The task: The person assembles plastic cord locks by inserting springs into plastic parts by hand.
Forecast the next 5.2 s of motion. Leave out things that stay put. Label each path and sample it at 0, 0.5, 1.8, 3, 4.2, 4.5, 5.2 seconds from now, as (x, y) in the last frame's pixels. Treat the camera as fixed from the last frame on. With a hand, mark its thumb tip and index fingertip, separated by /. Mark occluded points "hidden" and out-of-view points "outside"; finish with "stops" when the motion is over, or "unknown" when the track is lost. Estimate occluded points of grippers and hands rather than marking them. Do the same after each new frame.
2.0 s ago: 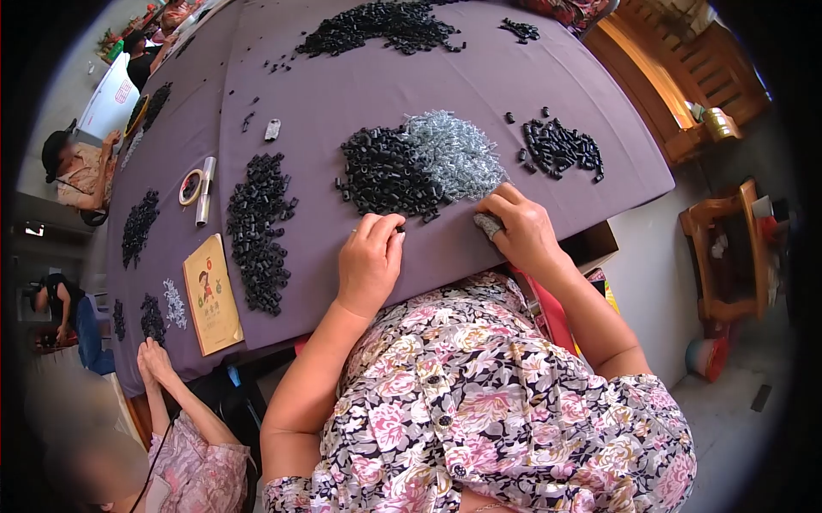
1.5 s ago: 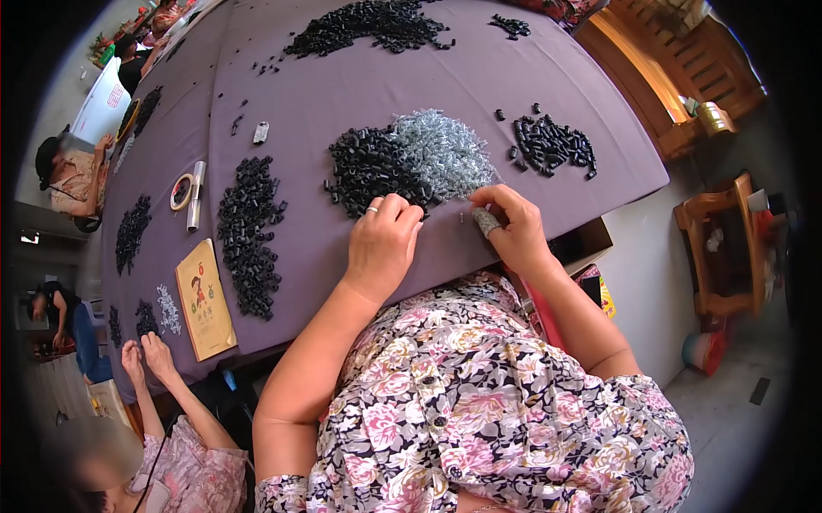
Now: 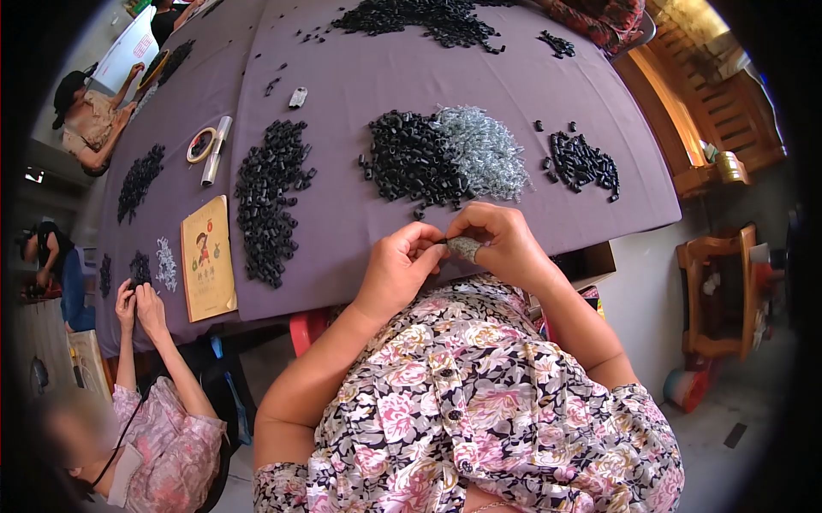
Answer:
black plastic cord lock shell: (441, 241) (415, 248) (401, 213) (426, 227) (421, 224) (432, 214) hidden
left hand: (442, 248)/(444, 240) (437, 243)/(437, 239) (393, 218)/(399, 213) (427, 230)/(430, 225) (416, 226)/(421, 223) (421, 215)/(428, 210) (417, 223)/(437, 222)
right hand: (454, 248)/(454, 235) (456, 268)/(427, 240) (480, 221)/(463, 203) (438, 229)/(433, 222) (438, 247)/(426, 211) (442, 238)/(428, 201) (428, 249)/(425, 218)

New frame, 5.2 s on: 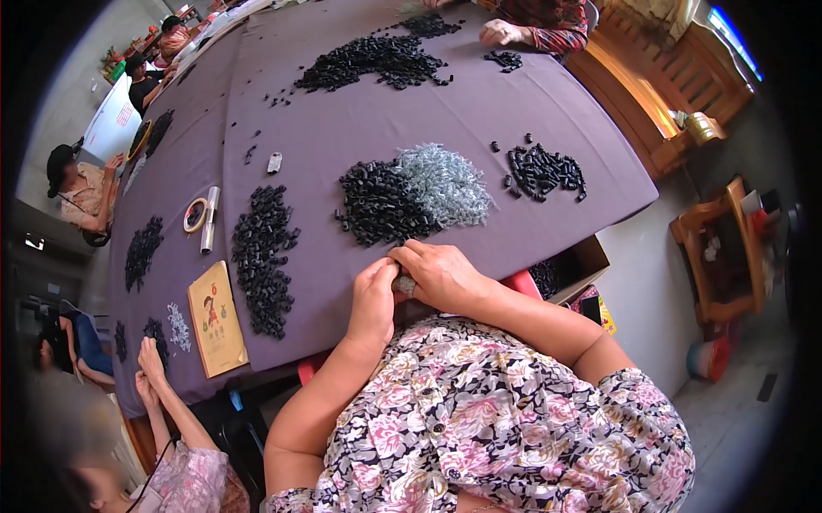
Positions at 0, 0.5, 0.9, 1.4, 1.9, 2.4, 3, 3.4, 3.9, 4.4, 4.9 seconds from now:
left hand: (391, 263)/(409, 259) (396, 255)/(413, 263) (398, 255)/(414, 258) (401, 258)/(414, 261) (401, 261)/(416, 262) (403, 255)/(418, 262) (403, 255)/(418, 262) (399, 257)/(416, 257) (399, 257)/(416, 254) (371, 259)/(390, 261) (390, 260)/(389, 248)
right hand: (406, 284)/(397, 258) (409, 279)/(404, 259) (407, 276)/(403, 259) (411, 276)/(400, 256) (415, 276)/(394, 251) (417, 274)/(395, 250) (415, 274)/(400, 254) (411, 275)/(405, 258) (408, 270)/(405, 255) (479, 209)/(480, 193) (531, 192)/(524, 167)

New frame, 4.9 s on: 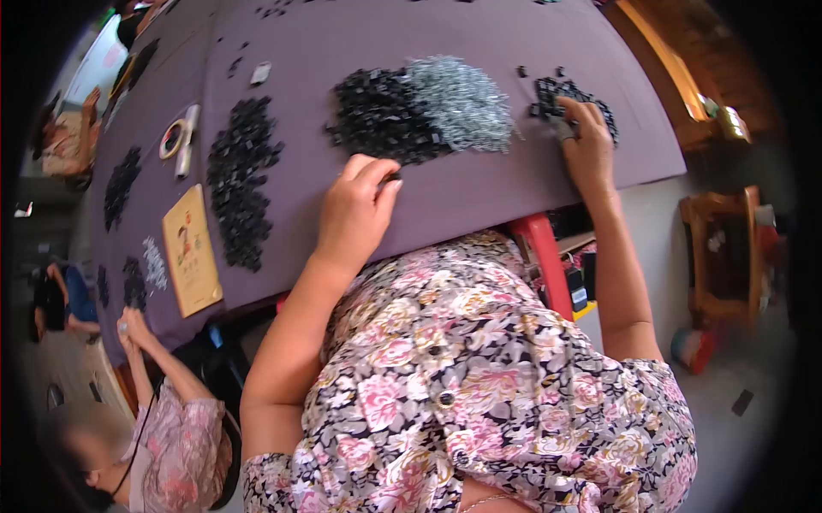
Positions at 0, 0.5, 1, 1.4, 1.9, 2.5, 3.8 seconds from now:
black plastic cord lock shell: (394, 176) (380, 178) (368, 186) (373, 186) (376, 184) (395, 190) (393, 194)
left hand: (389, 182)/(389, 168) (375, 184)/(374, 173) (369, 191)/(369, 181) (372, 195)/(372, 180) (372, 193)/(373, 180) (392, 197)/(393, 186) (389, 200)/(394, 192)
right hand: (562, 129)/(558, 100) (553, 140)/(543, 114) (534, 172)/(523, 150) (531, 168)/(520, 145) (526, 173)/(517, 148) (529, 163)/(524, 143) (421, 174)/(412, 155)

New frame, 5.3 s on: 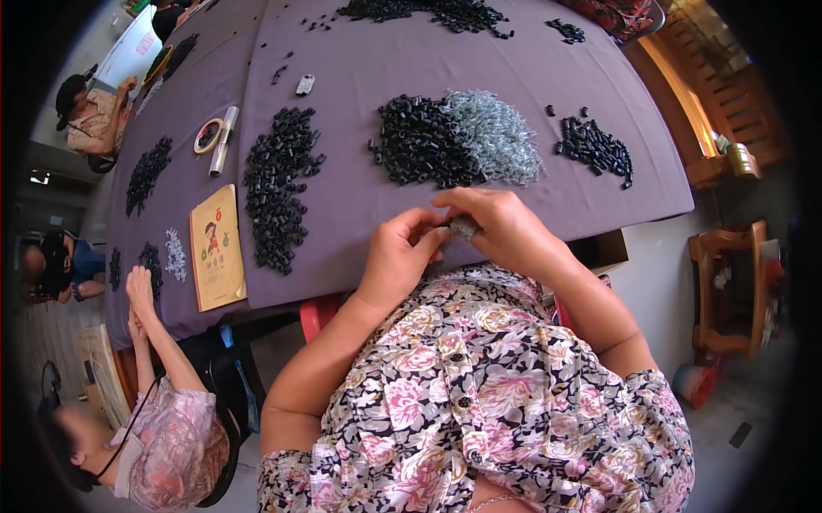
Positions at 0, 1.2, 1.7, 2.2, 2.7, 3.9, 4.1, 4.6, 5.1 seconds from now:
left hand: (444, 230)/(444, 222) (434, 202)/(447, 202) (447, 197)/(463, 199) (443, 197)/(457, 205) (450, 200)/(465, 206) (448, 194)/(467, 205) (450, 199)/(469, 208) (454, 201)/(470, 209) (454, 205)/(468, 213)
right hand: (465, 228)/(442, 204) (450, 224)/(445, 200) (453, 220)/(455, 197) (453, 224)/(452, 197) (464, 219)/(450, 193) (461, 219)/(456, 194) (460, 224)/(456, 200) (464, 225)/(464, 201) (461, 229)/(458, 205)

